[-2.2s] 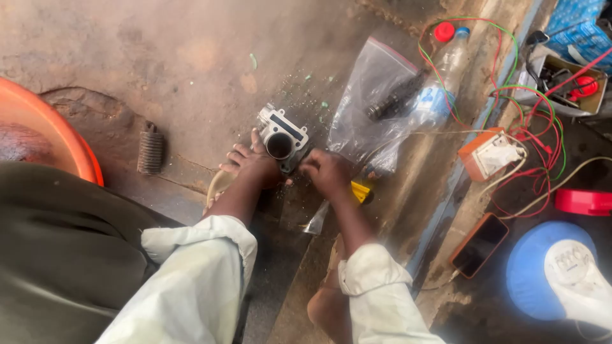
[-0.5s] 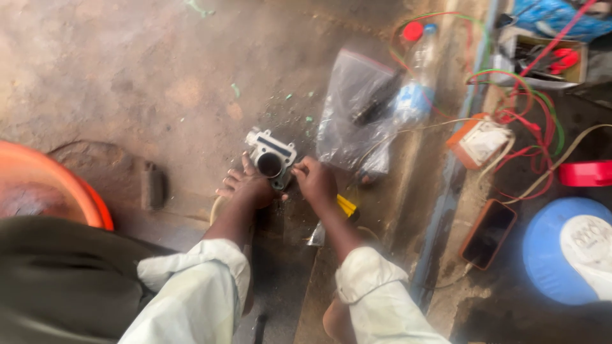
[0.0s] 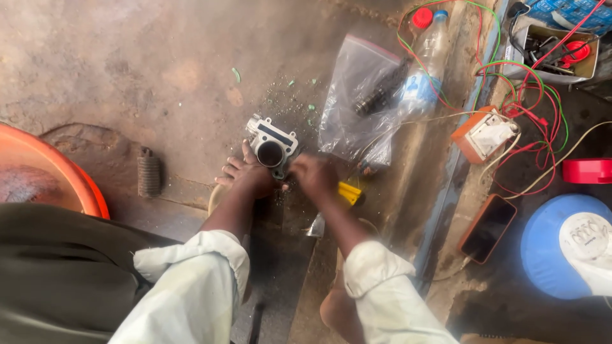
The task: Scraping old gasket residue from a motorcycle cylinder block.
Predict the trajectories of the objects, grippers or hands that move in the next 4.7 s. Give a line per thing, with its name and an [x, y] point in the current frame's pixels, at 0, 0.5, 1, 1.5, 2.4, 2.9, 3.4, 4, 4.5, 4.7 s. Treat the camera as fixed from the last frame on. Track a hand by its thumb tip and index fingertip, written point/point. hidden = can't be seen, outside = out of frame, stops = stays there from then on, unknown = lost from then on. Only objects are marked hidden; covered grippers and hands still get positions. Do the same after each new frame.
yellow utility knife: [345, 191] [345, 189] [355, 177] [354, 179] [350, 185] [345, 189] [333, 193] [334, 192] stops
right hand: [290, 165]/[292, 161] [290, 170]/[292, 167] [298, 152]/[305, 157] [296, 160]/[297, 152] [302, 140]/[307, 141] [294, 145]/[299, 145] [287, 146]/[291, 141] stops

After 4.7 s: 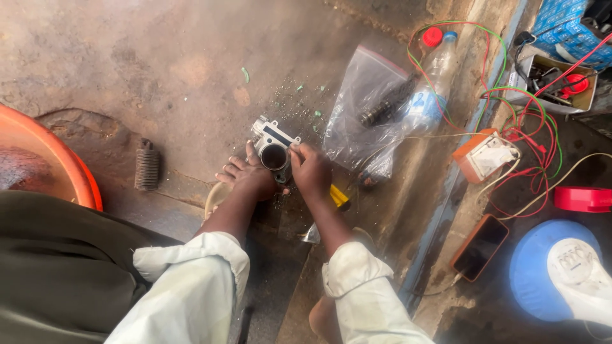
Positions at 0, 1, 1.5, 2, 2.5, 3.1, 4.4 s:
yellow utility knife: [337, 195] [347, 181] [345, 182] [346, 181] [348, 181] [351, 189] [342, 202]
right hand: [291, 149]/[293, 146] [297, 150]/[293, 143] [294, 150]/[291, 141] [295, 150]/[293, 142] [295, 149]/[293, 142] [299, 156]/[297, 149] [299, 161]/[299, 156]

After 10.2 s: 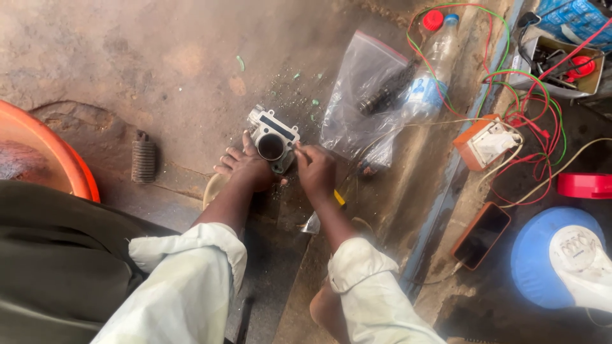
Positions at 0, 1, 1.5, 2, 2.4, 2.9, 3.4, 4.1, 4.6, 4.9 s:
yellow utility knife: [338, 197] [352, 192] stops
right hand: [299, 151]/[298, 146] [422, 164]/[427, 166] [466, 217]/[490, 231] [503, 221]/[490, 233] [477, 251]/[482, 247] [493, 226]/[487, 240] [480, 240]/[488, 240] [490, 227]/[489, 235] [483, 231]/[491, 232] [484, 236]/[495, 238]

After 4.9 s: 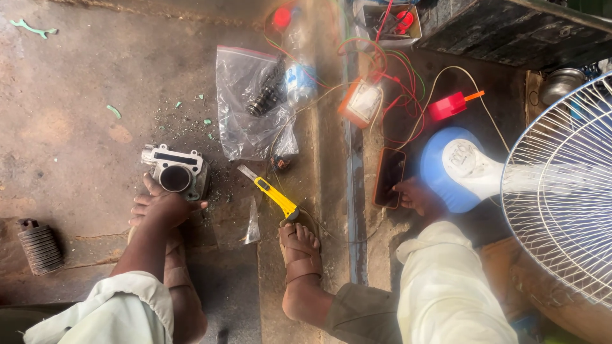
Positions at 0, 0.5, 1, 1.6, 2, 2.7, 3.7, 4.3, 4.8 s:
yellow utility knife: [273, 193] [273, 193] [273, 193] [273, 193] [273, 193] [264, 187] [219, 189] [400, 218] [398, 236]
right hand: [394, 186]/[403, 185] [394, 191]/[402, 188] [391, 200]/[401, 192] [411, 68]/[349, 96] [280, 155]/[280, 151] [241, 165]/[241, 174] [209, 186]/[204, 174] [375, 155]/[377, 154] [393, 188]/[396, 195]

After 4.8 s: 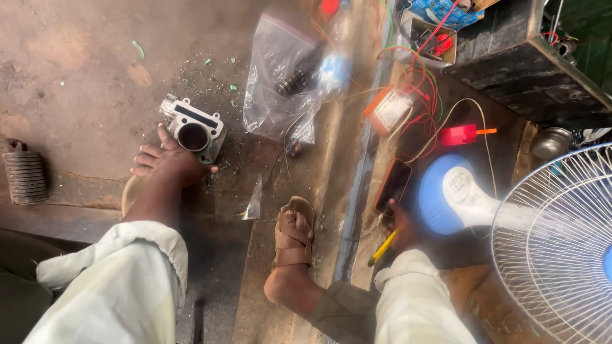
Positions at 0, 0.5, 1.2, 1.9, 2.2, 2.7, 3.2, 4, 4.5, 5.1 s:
silver motorcycle cylinder block: [196, 131] [198, 132] [200, 136] [198, 142] [202, 147] [195, 135] [195, 122] [198, 117] [202, 128] [204, 130]
yellow utility knife: [384, 247] [391, 247] [276, 207] [261, 204] [254, 203] [243, 201] [228, 209] [241, 195] [257, 175] [257, 175]
left hand: [217, 168]/[155, 124] [219, 168]/[157, 126] [221, 173]/[160, 131] [217, 178]/[159, 138] [215, 187]/[186, 126] [180, 106]/[151, 99] [171, 103]/[157, 83] [173, 103]/[160, 82] [176, 107]/[164, 89] [176, 108]/[162, 89]
right hand: [391, 201]/[391, 208] [398, 195]/[398, 202] [239, 182]/[246, 181] [227, 143]/[223, 126] [223, 156]/[219, 137] [214, 146]/[214, 128] [211, 147]/[212, 139] [229, 138]/[230, 124] [386, 177]/[411, 193] [378, 178]/[394, 185]

